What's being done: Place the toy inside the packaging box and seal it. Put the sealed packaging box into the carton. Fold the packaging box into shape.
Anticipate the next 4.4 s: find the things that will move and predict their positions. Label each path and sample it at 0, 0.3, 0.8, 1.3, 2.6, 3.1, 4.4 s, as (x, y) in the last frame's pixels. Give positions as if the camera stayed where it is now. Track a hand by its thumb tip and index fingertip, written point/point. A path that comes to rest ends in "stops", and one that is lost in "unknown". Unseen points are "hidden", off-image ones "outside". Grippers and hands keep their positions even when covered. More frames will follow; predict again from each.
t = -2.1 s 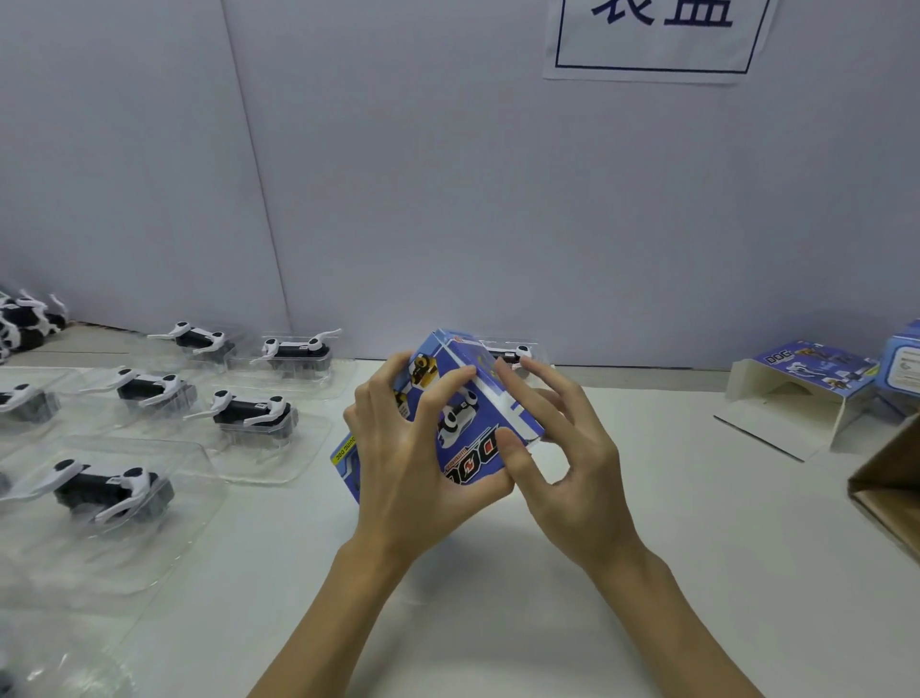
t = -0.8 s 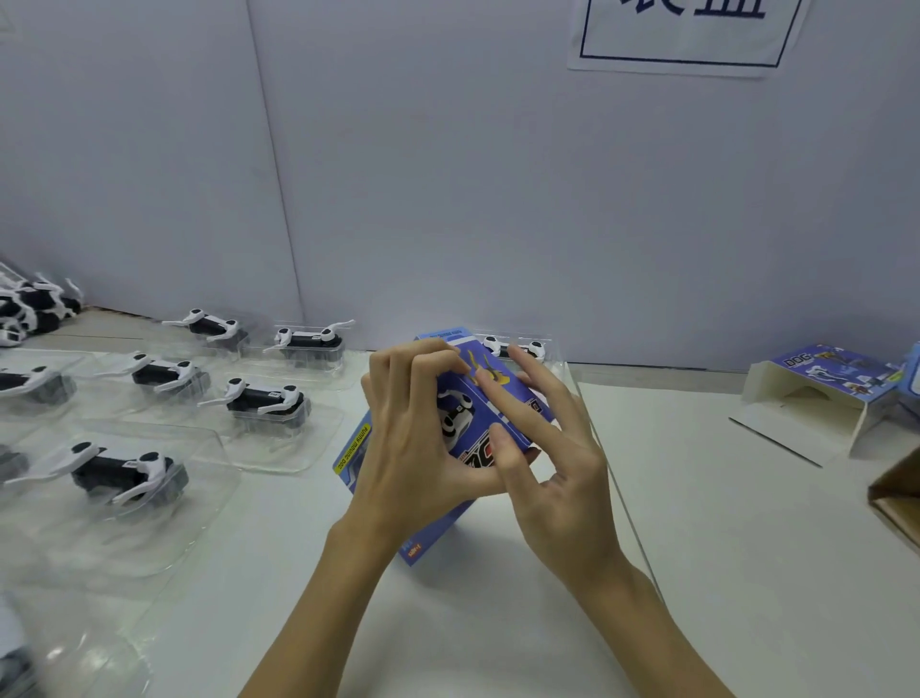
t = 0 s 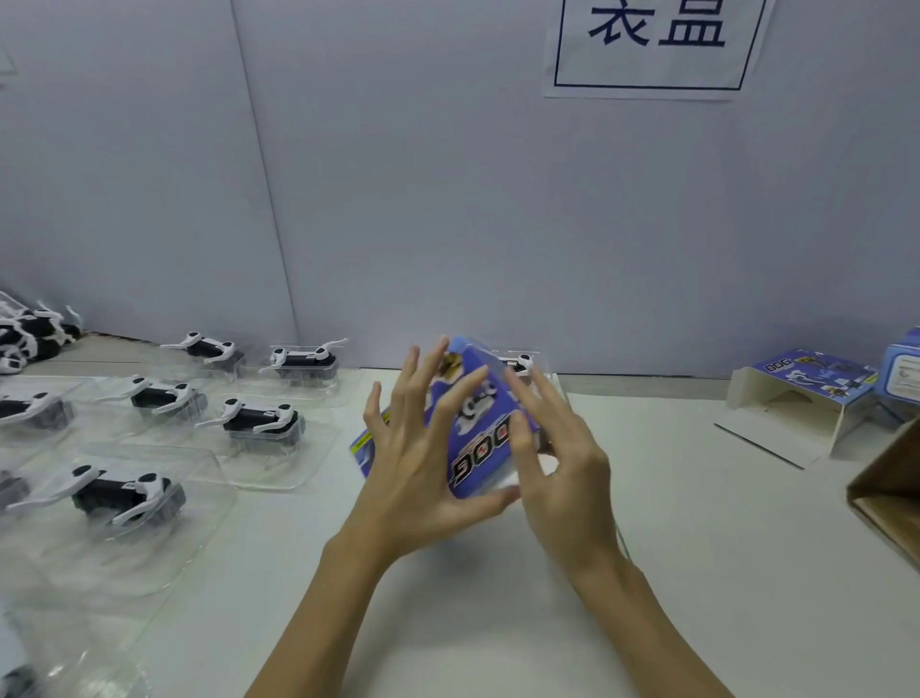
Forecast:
blue DOG toy box: (448, 425) (482, 438) (472, 427) (491, 431) hidden hidden hidden
blue DOG toy box: (802, 399) (802, 399) (802, 399) (802, 399) (802, 399) (715, 386) (498, 423)
left hand: (519, 476)/(488, 375) (467, 457)/(452, 411) (397, 395)/(403, 391) (458, 427)/(448, 406) (460, 440)/(480, 469) (464, 447)/(476, 465) (478, 425)/(465, 380)
right hand: (516, 416)/(516, 369) (540, 421)/(548, 372) (506, 448)/(549, 399) (559, 414)/(554, 425) (709, 441)/(733, 440) (635, 443)/(618, 405) (529, 399)/(547, 371)

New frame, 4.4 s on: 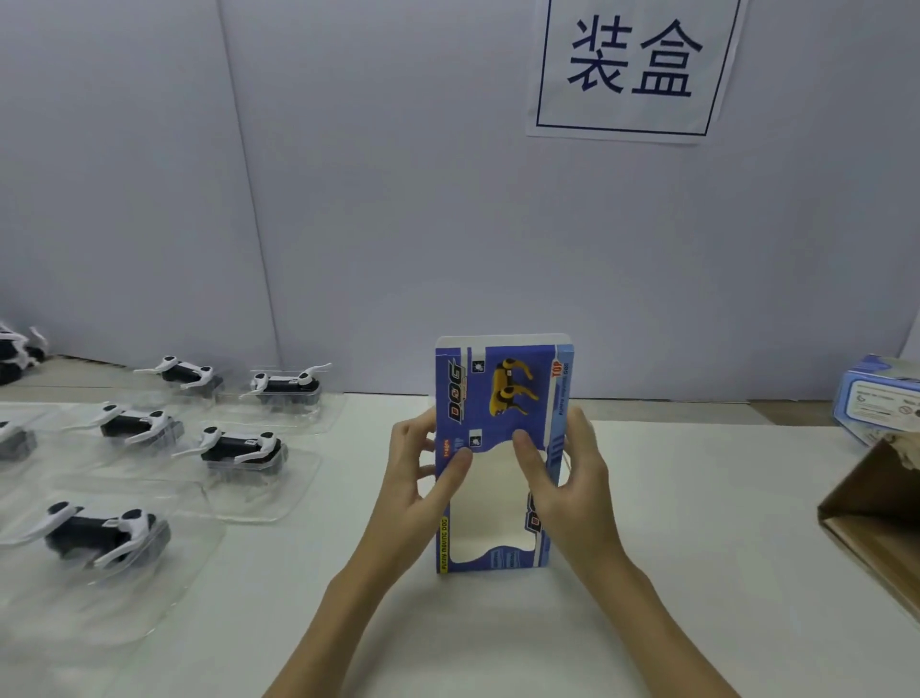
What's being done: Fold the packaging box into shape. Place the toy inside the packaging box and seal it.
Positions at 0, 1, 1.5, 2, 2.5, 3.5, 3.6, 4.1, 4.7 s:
blue DOG toy box: (497, 458) (497, 460) (503, 465) (502, 482) (466, 456) (438, 463) (439, 468) (424, 483) (423, 480)
toy robot dog in clear tray: outside outside outside outside outside outside outside outside (14, 666)
left hand: (469, 454)/(456, 409) (466, 411)/(464, 419) (460, 419)/(462, 388) (458, 428)/(483, 418) (480, 448)/(424, 388) (446, 489)/(431, 409) (481, 515)/(441, 436) (481, 519)/(446, 457) (481, 519)/(446, 459)
right hand: (520, 428)/(536, 399) (537, 399)/(540, 406) (558, 395)/(524, 393) (547, 408)/(550, 380) (513, 432)/(533, 395) (558, 440)/(573, 425) (526, 452)/(533, 434) (164, 597)/(183, 557) outside/(58, 555)

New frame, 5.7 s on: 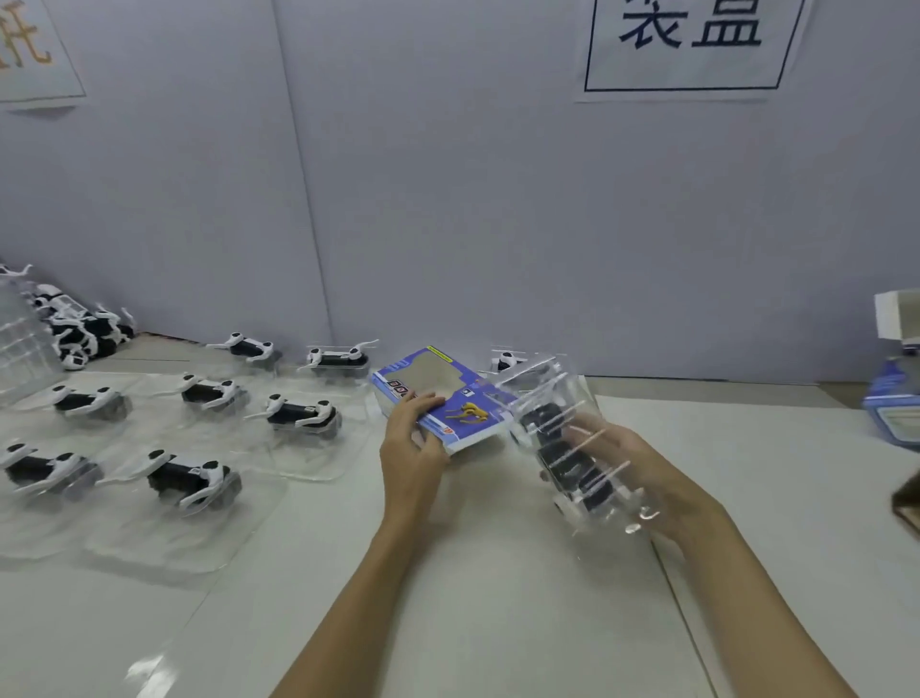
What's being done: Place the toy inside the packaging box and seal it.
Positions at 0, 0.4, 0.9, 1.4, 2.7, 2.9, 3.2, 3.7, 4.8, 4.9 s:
blue DOG toy box: (436, 396) (450, 405) (479, 425) (480, 424) (506, 424) (521, 402) (518, 457) (518, 460) (519, 456) (528, 440)
toy robot dog in clear tray: (568, 455) (546, 498) (576, 507) (543, 488) (511, 431) (527, 403) (516, 390) (525, 405) hidden hidden
left hand: (433, 439)/(446, 402) (416, 429)/(441, 397) (464, 460)/(489, 429) (479, 476)/(498, 433) (483, 425)/(473, 385) (521, 446)/(465, 357) (485, 403)/(458, 360) (488, 403)/(489, 397) (491, 404)/(469, 365) (501, 417)/(465, 364)
right hand: (560, 429)/(546, 419) (532, 475)/(518, 435) (550, 479)/(569, 443) (600, 448)/(577, 390) (543, 434)/(547, 436) (590, 397)/(582, 405) (564, 394)/(575, 354) (574, 390)/(549, 388) (544, 399)/(547, 374) (563, 389)/(572, 369)

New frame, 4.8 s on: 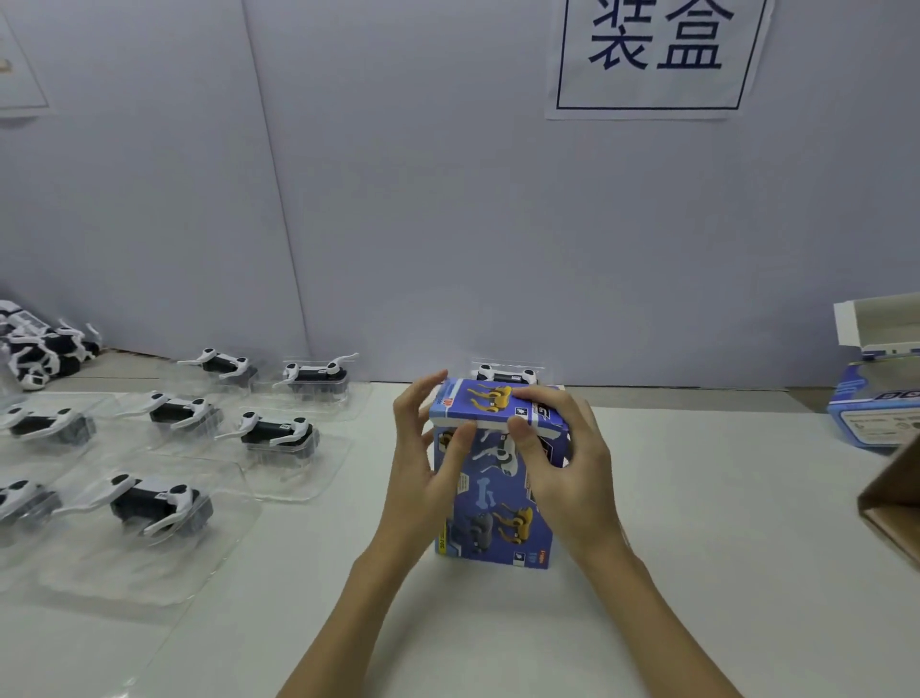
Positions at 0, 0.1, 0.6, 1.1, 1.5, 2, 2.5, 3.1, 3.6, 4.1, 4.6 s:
blue DOG toy box: (497, 472) (506, 455) (465, 437) (446, 464) (439, 464) (440, 465) (434, 464) (436, 450) (433, 444) (434, 439) (492, 454)
left hand: (469, 420)/(446, 380) (479, 432)/(442, 379) (514, 487)/(474, 384) (542, 520)/(507, 402) (536, 509)/(482, 392) (538, 509)/(485, 398) (526, 502)/(481, 395) (530, 458)/(484, 382) (511, 445)/(467, 377) (510, 461)/(474, 384) (503, 490)/(454, 399)
right hand: (521, 414)/(524, 388) (539, 403)/(548, 383) (541, 414)/(540, 414) (522, 424)/(526, 392) (520, 422)/(520, 377) (518, 426)/(516, 381) (512, 426)/(507, 378) (519, 420)/(508, 382) (491, 439)/(497, 377) (494, 441)/(497, 390) (553, 416)/(552, 396)

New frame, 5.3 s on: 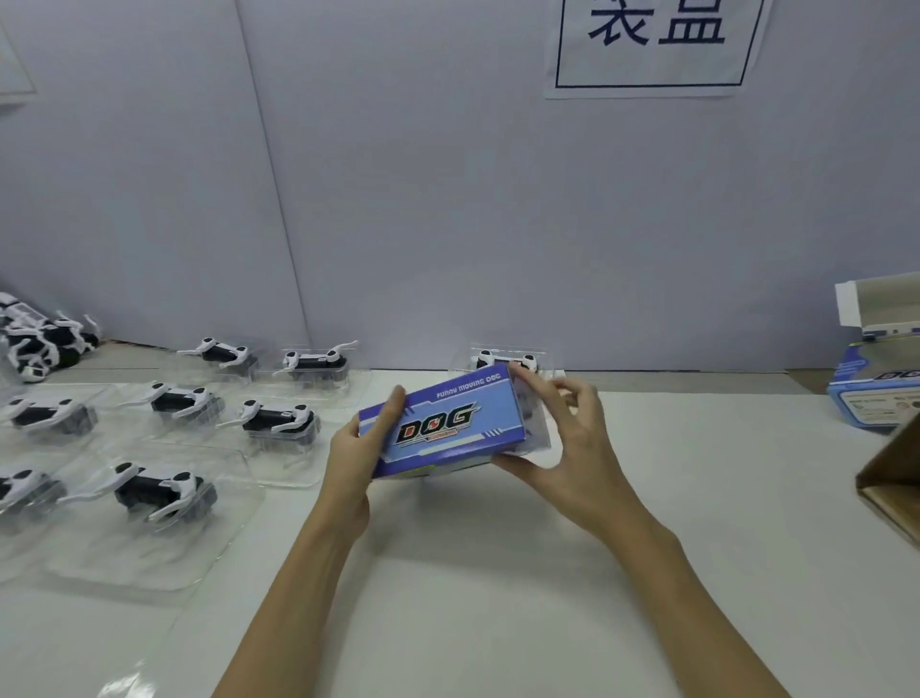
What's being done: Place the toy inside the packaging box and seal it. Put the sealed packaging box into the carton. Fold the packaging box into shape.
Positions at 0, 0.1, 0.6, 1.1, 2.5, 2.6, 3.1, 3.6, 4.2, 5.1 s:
blue DOG toy box: (448, 425) (462, 417) (503, 423) (489, 426) hidden hidden hidden hidden hidden hidden
blue DOG toy box: (880, 305) (880, 305) (880, 305) (880, 305) outside (895, 299) (635, 362) (558, 409) (562, 435) (556, 447)
toy robot dog in clear tray: hidden (462, 454) (507, 415) (494, 417) hidden hidden hidden hidden hidden hidden
left hand: (397, 386)/(404, 413) (372, 376)/(413, 399) (472, 426)/(463, 406) (393, 394)/(414, 404) (495, 475)/(489, 490) (498, 475)/(491, 492) (494, 486)/(484, 438) (548, 482)/(492, 389) (528, 461)/(473, 375) (527, 447)/(495, 373)
right hand: (494, 454)/(522, 364) (500, 441)/(532, 369) (570, 394)/(552, 399) (557, 406)/(551, 453) (818, 352)/(845, 334) (787, 354)/(802, 338) (579, 411)/(563, 407) (583, 431)/(591, 404) (585, 400)/(652, 345) (602, 395)/(588, 384)

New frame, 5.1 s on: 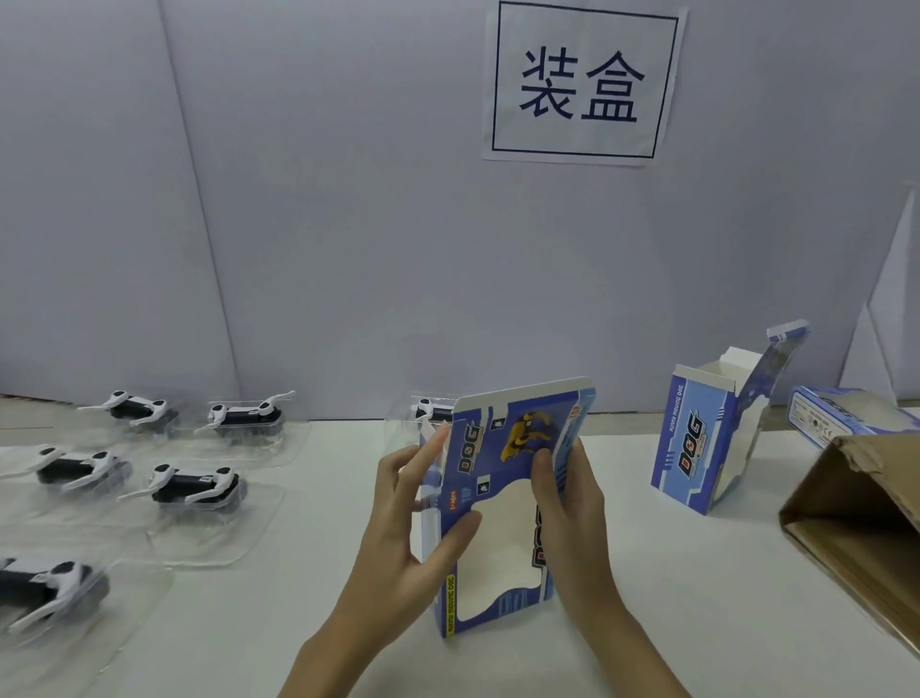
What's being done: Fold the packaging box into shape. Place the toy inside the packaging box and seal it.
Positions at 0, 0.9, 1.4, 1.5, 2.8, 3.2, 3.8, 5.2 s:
blue DOG toy box: (496, 515) (470, 541) (442, 519) (451, 499) hidden hidden (400, 509) (328, 505)
toy robot dog in clear tray: (195, 488) (195, 488) (195, 488) (195, 488) (195, 488) (199, 485) (347, 359) (482, 533)
left hand: (470, 510)/(435, 431) (456, 486)/(397, 417) (438, 489)/(401, 426) (458, 506)/(417, 429) unknown
right hand: (542, 454)/(531, 438) (538, 452)/(536, 439) (492, 476)/(505, 434) (486, 482)/(514, 444) (357, 523)/(335, 514) (209, 483)/(228, 448) (351, 381)/(381, 356) (489, 537)/(469, 495)

